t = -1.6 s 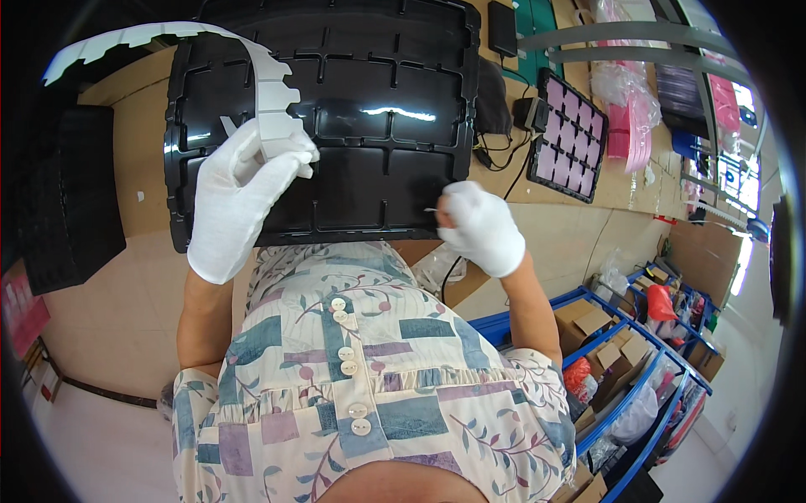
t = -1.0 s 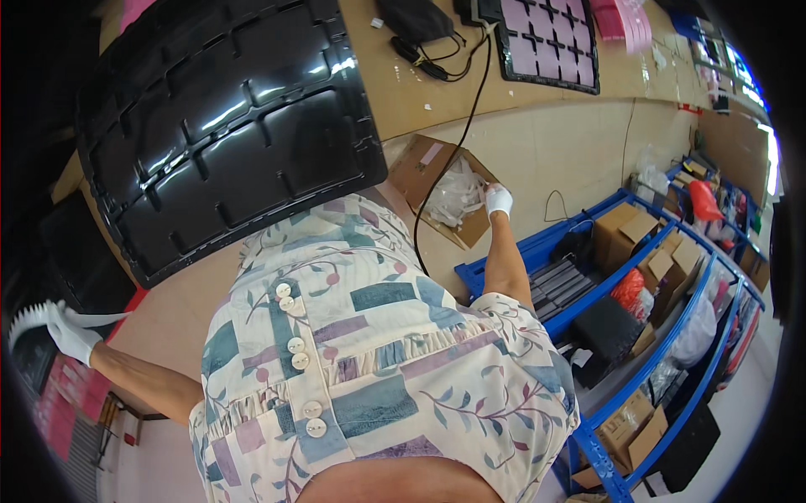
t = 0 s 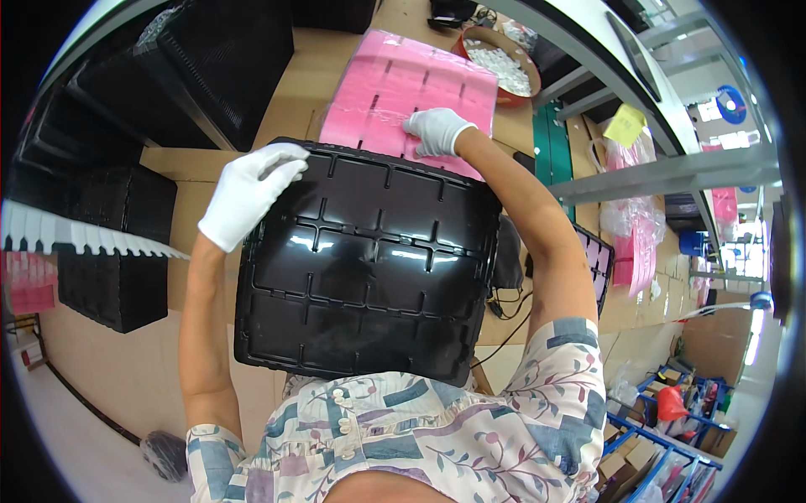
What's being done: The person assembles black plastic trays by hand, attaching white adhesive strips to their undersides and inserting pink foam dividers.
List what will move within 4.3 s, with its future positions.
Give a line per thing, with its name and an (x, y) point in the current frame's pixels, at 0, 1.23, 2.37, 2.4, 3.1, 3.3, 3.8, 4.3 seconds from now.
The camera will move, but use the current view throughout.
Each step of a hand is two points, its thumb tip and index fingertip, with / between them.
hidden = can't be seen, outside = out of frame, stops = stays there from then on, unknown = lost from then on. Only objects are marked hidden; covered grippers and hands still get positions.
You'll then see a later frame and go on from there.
pink foam divider sheet: hidden (397, 94) (402, 132) (401, 150) (388, 218) (393, 227) (395, 237) (368, 230)
left hand: (297, 165)/(303, 155) (371, 66)/(377, 66) (322, 122)/(334, 108) (321, 140)/(333, 124) (269, 231)/(293, 217) (292, 261)/(297, 247) (257, 232)/(269, 214) (278, 274)/(284, 258)
right hand: (416, 148)/(414, 134) (413, 108)/(435, 89) (467, 177)/(473, 176) (464, 199)/(468, 197) (461, 280)/(459, 274) (460, 316)/(469, 300) (426, 345)/(396, 342) (446, 292)/(475, 289)

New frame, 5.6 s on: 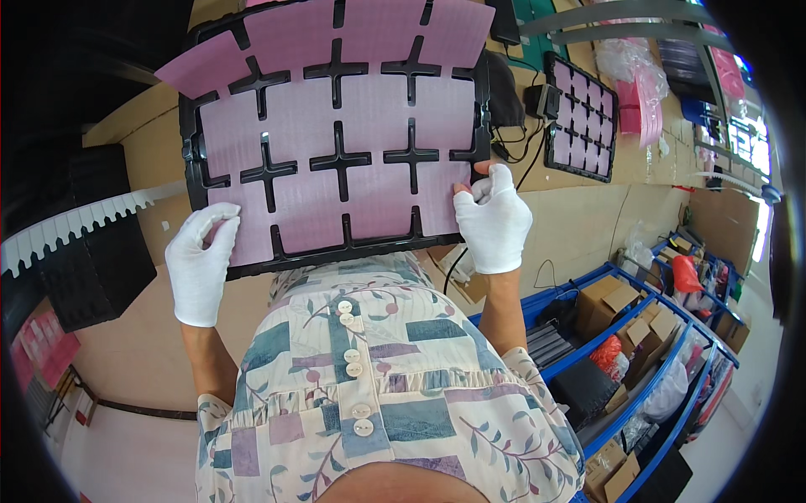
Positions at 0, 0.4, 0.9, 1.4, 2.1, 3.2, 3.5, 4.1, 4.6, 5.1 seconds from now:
black plastic tray: (338, 132) (338, 132) (338, 132) (338, 132) (338, 132) (468, 70) (603, 158) (564, 123) (565, 118) (581, 122)
pink foam divider sheet: (340, 123) (337, 128) (342, 121) (340, 118) (339, 119) (461, 69) (601, 157) (562, 123) (563, 118) (581, 121)
left hand: (231, 222)/(232, 212) (232, 228)/(231, 216) (236, 226)/(234, 214) (266, 236)/(269, 226) (330, 78)/(303, 29) (241, 94)/(193, 44) (587, 122)/(600, 90) (530, 100)/(536, 73) (527, 101)/(535, 71) (508, 153)/(505, 132)
right hand: (462, 190)/(478, 174) (464, 188)/(476, 174) (466, 188)/(478, 172) (449, 201)/(456, 193) (422, 64)/(441, 29) (586, 132)/(607, 116) (634, 190)/(634, 189) (604, 139)/(602, 142) (603, 131)/(603, 131) (591, 66)/(589, 55)

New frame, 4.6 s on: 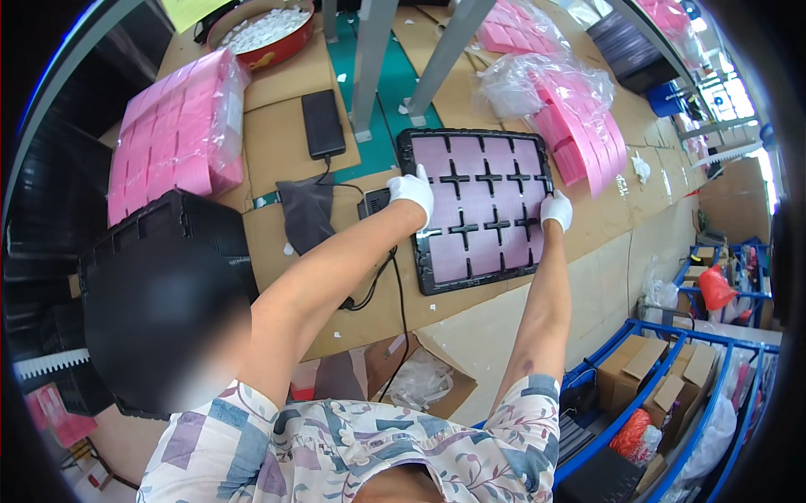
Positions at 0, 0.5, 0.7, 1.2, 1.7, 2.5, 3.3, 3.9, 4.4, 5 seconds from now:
white adhesive tab strip: (53, 362) (53, 362) (53, 362) (54, 383) (42, 347) (48, 345) (47, 341) (48, 337) (43, 345) (46, 358)
small white adhesive tab: hidden hidden hidden hidden (81, 370) (102, 275) (90, 282) stops
small white adhesive tab: hidden hidden hidden hidden hidden hidden (99, 342) (166, 243) stops
small white adhesive tab: hidden hidden hidden hidden hidden hidden hidden hidden (85, 356) (221, 375)
left hand: (409, 209)/(412, 165) (141, 383)/(137, 365) (86, 377)/(81, 366) (75, 351)/(78, 348) (80, 357)/(81, 355) (90, 357)/(92, 353) (85, 339)/(91, 335) (95, 340)/(99, 328) (91, 335)/(101, 342) (87, 365)/(92, 364)
right hand: (547, 194)/(549, 195) (388, 143)/(380, 127) (159, 303)/(148, 299) (96, 370)/(96, 362) (90, 363)/(95, 356) (107, 257)/(110, 253) (96, 337)/(93, 337) (185, 213)/(188, 199) (100, 352)/(93, 355) (239, 360)/(237, 354)

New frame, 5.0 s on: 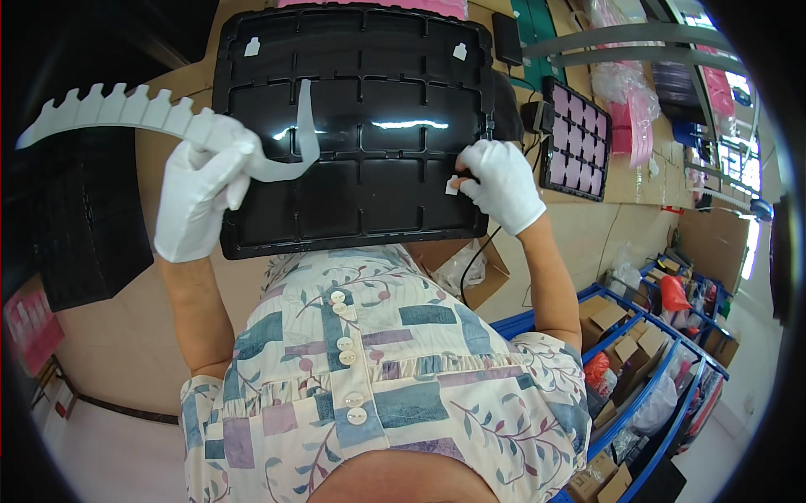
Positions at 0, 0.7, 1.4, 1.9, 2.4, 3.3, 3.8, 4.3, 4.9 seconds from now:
white adhesive tab strip: (139, 111) (72, 184) (63, 246) (82, 224) (71, 224) (59, 181) (99, 106) (126, 97) (157, 78)
small white adhesive tab: (252, 48) (252, 48) (252, 48) (252, 48) (252, 48) (263, 74) hidden hidden hidden
small white adhesive tab: hidden (300, 177) (264, 197) (269, 196) (283, 100) hidden hidden hidden hidden
left hand: (243, 141)/(244, 145) (267, 126)/(284, 135) (119, 224)/(117, 211) (176, 186)/(179, 171) (165, 177)/(166, 160) (166, 168)/(167, 149) (185, 148)/(189, 128) (206, 155)/(203, 133) (210, 140)/(212, 117)
right hand: (461, 178)/(472, 170) (335, 177)/(340, 186) (266, 185)/(276, 179) (272, 185)/(283, 181) (299, 107)/(295, 105) (299, 54)/(297, 51) (479, 43)/(476, 41) (466, 70)/(470, 66) (462, 179)/(459, 171)

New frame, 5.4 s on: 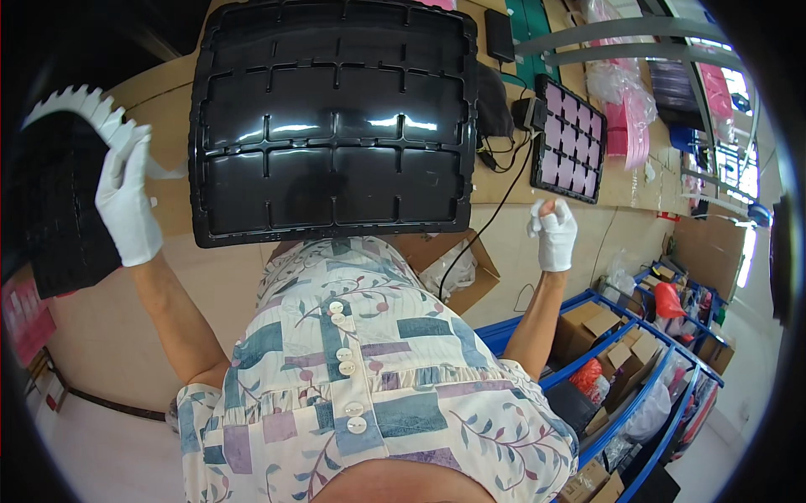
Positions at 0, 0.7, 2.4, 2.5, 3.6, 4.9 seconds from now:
white adhesive tab strip: (91, 107) (56, 160) stops
pink foam divider sheet: hidden hidden (349, 27) (349, 33) (339, 77) (337, 118)
left hand: (137, 147)/(140, 130) (324, 119)/(315, 99) (249, 67)/(266, 50) (242, 76)/(256, 60) (222, 158)/(223, 146) (237, 213)/(235, 205)
right hand: (535, 212)/(536, 216) (496, 20)/(490, 12) (453, 77)/(442, 64) (454, 82)/(443, 69) (455, 138)/(452, 135) (453, 182)/(455, 175)

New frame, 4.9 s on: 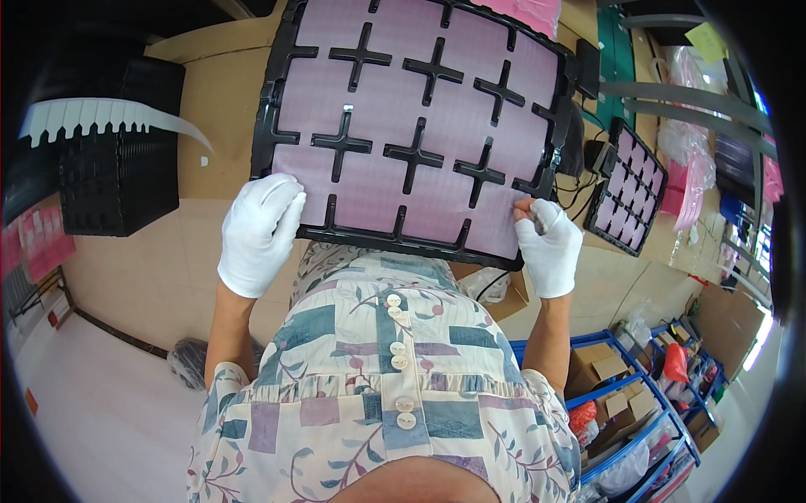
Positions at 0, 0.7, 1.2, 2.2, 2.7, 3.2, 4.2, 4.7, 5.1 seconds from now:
white adhesive tab strip: (107, 114) (107, 114) (107, 114) (107, 114) (107, 114) (107, 114) (107, 114) (108, 58) (142, 62)
black plastic tray: (416, 123) (416, 123) (416, 123) (423, 113) (627, 168) (612, 204) (630, 190) stops
pink foam divider sheet: (418, 121) (419, 114) (417, 112) (424, 112) (624, 166) (611, 203) (630, 190) stops
left hand: (298, 200)/(297, 192) (330, 224)/(325, 178) (357, 55)/(339, 14) (296, 155)/(267, 104) (582, 184)/(614, 105) (582, 214)/(592, 177) (222, 112)/(195, 95) (188, 109)/(170, 94) (241, 139)/(173, 118)
right hand: (519, 215)/(522, 208) (509, 224)/(508, 214) (520, 95)/(539, 65) (538, 198)/(567, 174) (634, 248)/(643, 243) (631, 245)/(635, 244) (608, 126)/(610, 112) (352, 100)/(340, 85) (156, 109)/(157, 95)

